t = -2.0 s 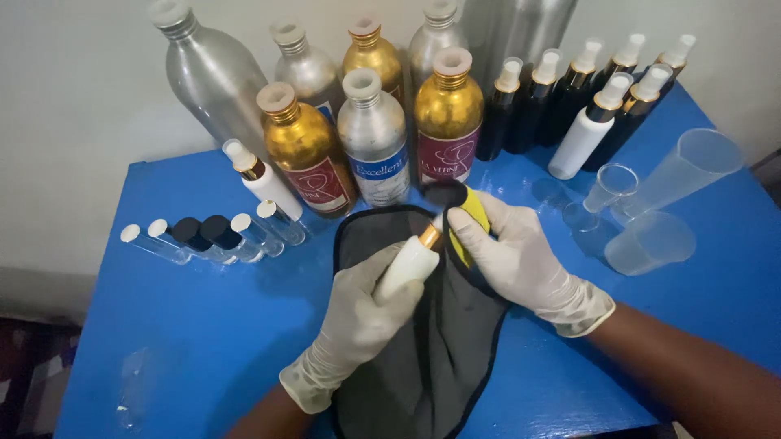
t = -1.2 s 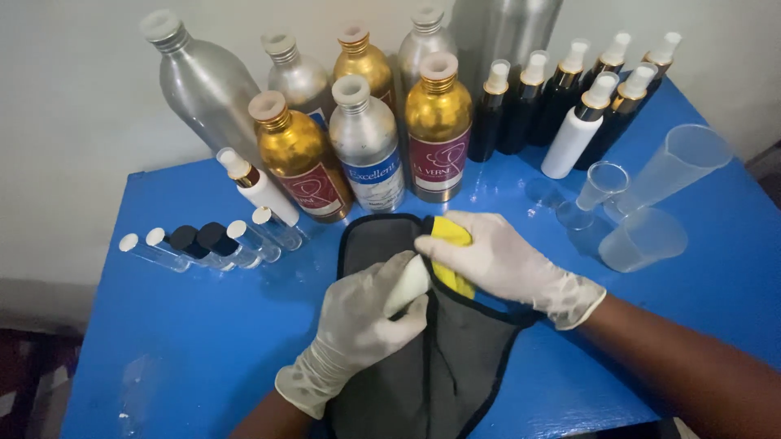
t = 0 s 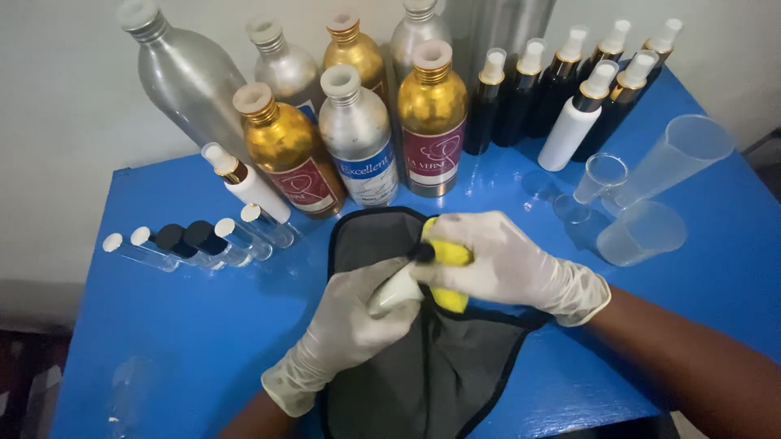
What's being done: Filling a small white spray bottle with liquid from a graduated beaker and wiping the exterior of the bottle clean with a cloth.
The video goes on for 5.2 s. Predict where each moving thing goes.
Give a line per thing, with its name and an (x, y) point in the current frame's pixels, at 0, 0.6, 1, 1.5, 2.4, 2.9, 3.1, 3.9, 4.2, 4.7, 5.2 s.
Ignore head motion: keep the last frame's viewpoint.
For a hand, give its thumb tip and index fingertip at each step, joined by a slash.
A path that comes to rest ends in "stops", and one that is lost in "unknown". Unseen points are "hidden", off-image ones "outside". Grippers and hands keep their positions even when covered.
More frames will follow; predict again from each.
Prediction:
small white spray bottle with gold collar: (398, 289) (397, 284) (395, 282) (396, 275) (367, 237) (366, 233) (365, 232) (376, 240) (383, 240) (383, 243) (379, 238)
grey and yellow cloth: (430, 332) (427, 331) (421, 331) (422, 332) (429, 314) (422, 317) (447, 315) (452, 317) (446, 320) (426, 330) (422, 344)
left hand: (414, 308)/(414, 271) (409, 307)/(411, 287) (411, 300)/(413, 262) (411, 296)/(405, 252) (373, 246)/(372, 233) (374, 246)/(364, 229) (374, 246)/(359, 228) (377, 249)/(373, 210) (377, 248)/(383, 214) (369, 245)/(385, 218) (357, 238)/(385, 221)
right hand: (420, 273)/(428, 247) (421, 274)/(420, 249) (408, 271)/(421, 242) (422, 261)/(425, 242) (493, 206)/(511, 155) (496, 321)/(498, 306) (532, 348)/(558, 348) (483, 217)/(499, 202) (453, 222)/(457, 214) (400, 275)/(389, 230) (400, 300)/(377, 272)

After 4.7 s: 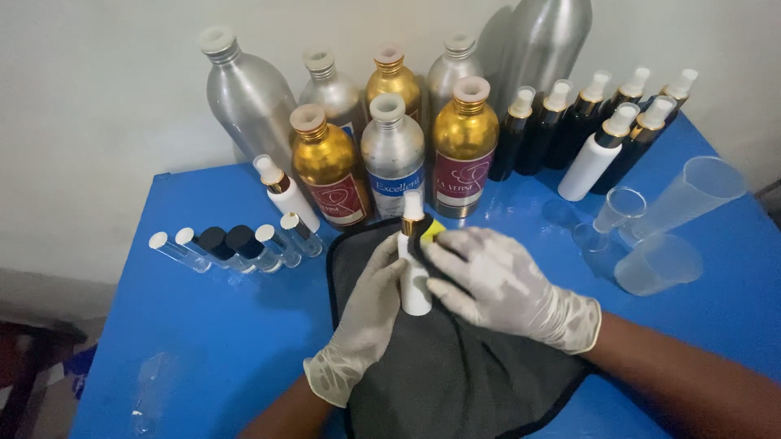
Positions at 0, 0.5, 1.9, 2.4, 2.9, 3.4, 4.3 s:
grey and yellow cloth: (454, 344) (446, 358) (448, 361) (443, 373) (447, 363) (448, 363) (449, 370)
left hand: (399, 260)/(414, 236) (390, 252)/(414, 238) (391, 254)/(420, 241) (391, 254)/(423, 251) stops
right hand: (433, 289)/(424, 245) (428, 313)/(408, 285) (431, 311)/(416, 283) (428, 341)/(408, 317) (432, 320)/(415, 303) (425, 308)/(414, 291) (431, 322)/(411, 308)

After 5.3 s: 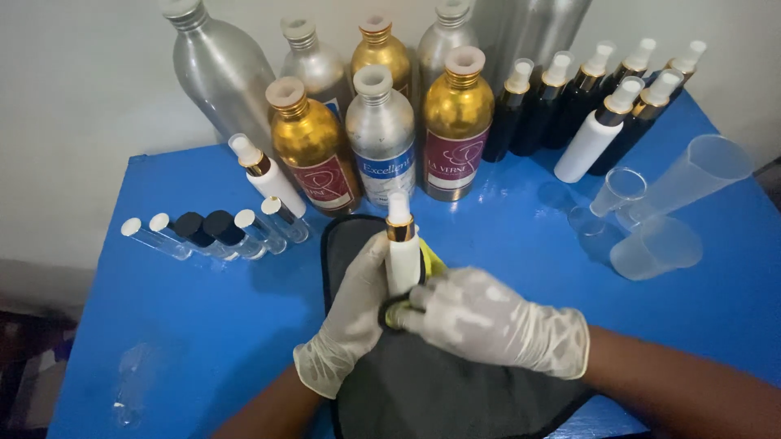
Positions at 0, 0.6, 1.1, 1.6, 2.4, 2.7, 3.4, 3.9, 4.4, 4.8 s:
grey and yellow cloth: (437, 363) (441, 350) (441, 358) (442, 359) (441, 347) (439, 355) (437, 364) (444, 349) (442, 364) (440, 368)
right hand: (422, 320)/(401, 305) (427, 297)/(408, 279) (418, 316)/(404, 295) (425, 313)/(408, 296) (429, 293)/(409, 273) (423, 310)/(403, 292) (420, 325)/(401, 311) (423, 299)/(411, 280) (422, 322)/(404, 304) (420, 326)/(403, 310)

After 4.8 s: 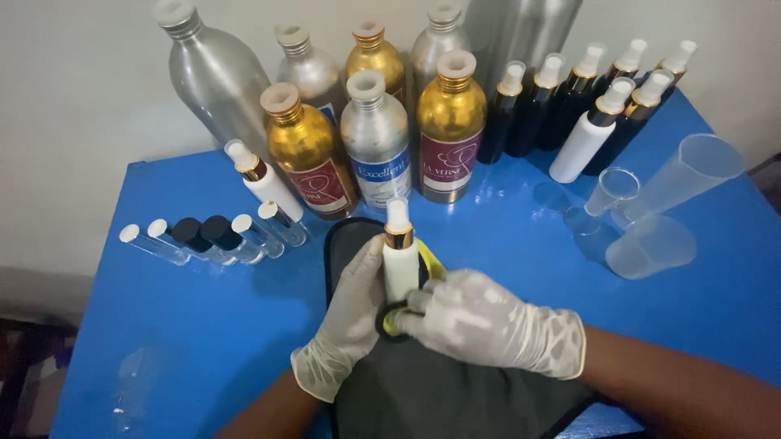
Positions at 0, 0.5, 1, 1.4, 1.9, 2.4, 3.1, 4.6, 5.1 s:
grey and yellow cloth: (437, 368) (438, 351) (441, 357) (437, 358) (438, 351) (441, 351) (441, 352) (439, 359) (438, 360)
left hand: (373, 245)/(405, 235) (377, 242)/(405, 232) (379, 245)/(414, 238) (377, 241)/(411, 235) (382, 245)/(406, 230) (374, 245)/(412, 236) (380, 244)/(412, 236) (405, 266)/(413, 236) (378, 244)/(409, 239)
right hand: (416, 326)/(400, 311) (420, 299)/(400, 284) (413, 308)/(397, 291) (418, 318)/(400, 301) (420, 304)/(401, 289) (418, 302)/(398, 283) (422, 302)/(402, 278) (421, 315)/(400, 296) (422, 320)/(401, 303)

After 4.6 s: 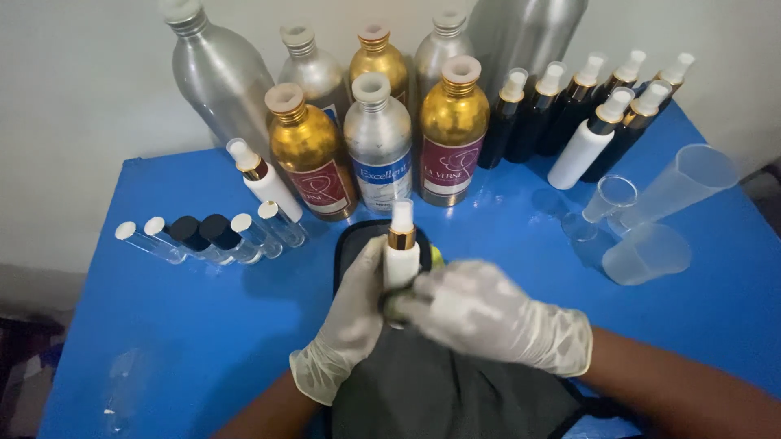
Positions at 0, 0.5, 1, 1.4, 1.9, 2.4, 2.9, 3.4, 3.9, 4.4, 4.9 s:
grey and yellow cloth: (436, 363) (435, 365) (436, 354) (437, 357) (432, 373) (434, 356) (434, 353) (433, 363) (439, 363) (447, 350) (440, 363)
left hand: (403, 270)/(411, 240) (376, 248)/(407, 242) (386, 250)/(412, 243) (379, 249)/(411, 240) (385, 246)/(409, 237) (375, 242)/(407, 234) (385, 251)/(406, 233) (381, 245)/(412, 239) stops
right hand: (418, 319)/(397, 300) (419, 324)/(399, 307) (425, 308)/(405, 287) (418, 303)/(398, 284) (416, 336)/(394, 319) (421, 310)/(401, 290) (421, 313)/(404, 291) (418, 316)/(397, 299) (422, 321)/(403, 306) (432, 289)/(413, 270) (421, 311)/(401, 293)

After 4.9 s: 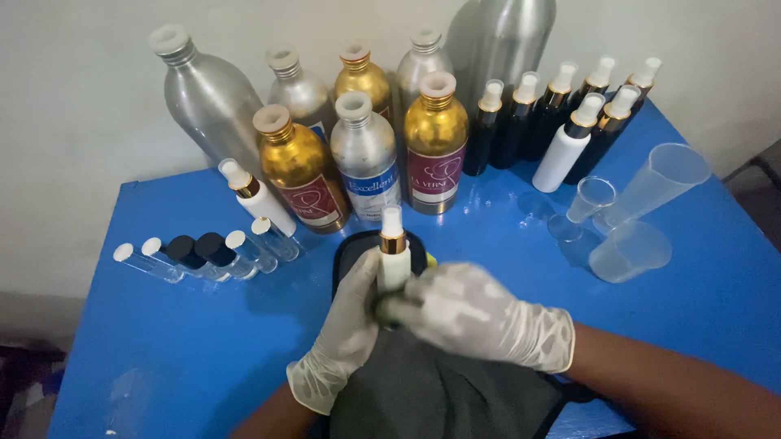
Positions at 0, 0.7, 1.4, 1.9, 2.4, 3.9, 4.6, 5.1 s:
right hand: (409, 319)/(389, 302) (412, 305)/(389, 283) (412, 297)/(391, 274) (410, 334)/(388, 319) (411, 314)/(387, 295) (414, 309)/(391, 288) (419, 330)/(393, 314) (417, 300)/(396, 278)

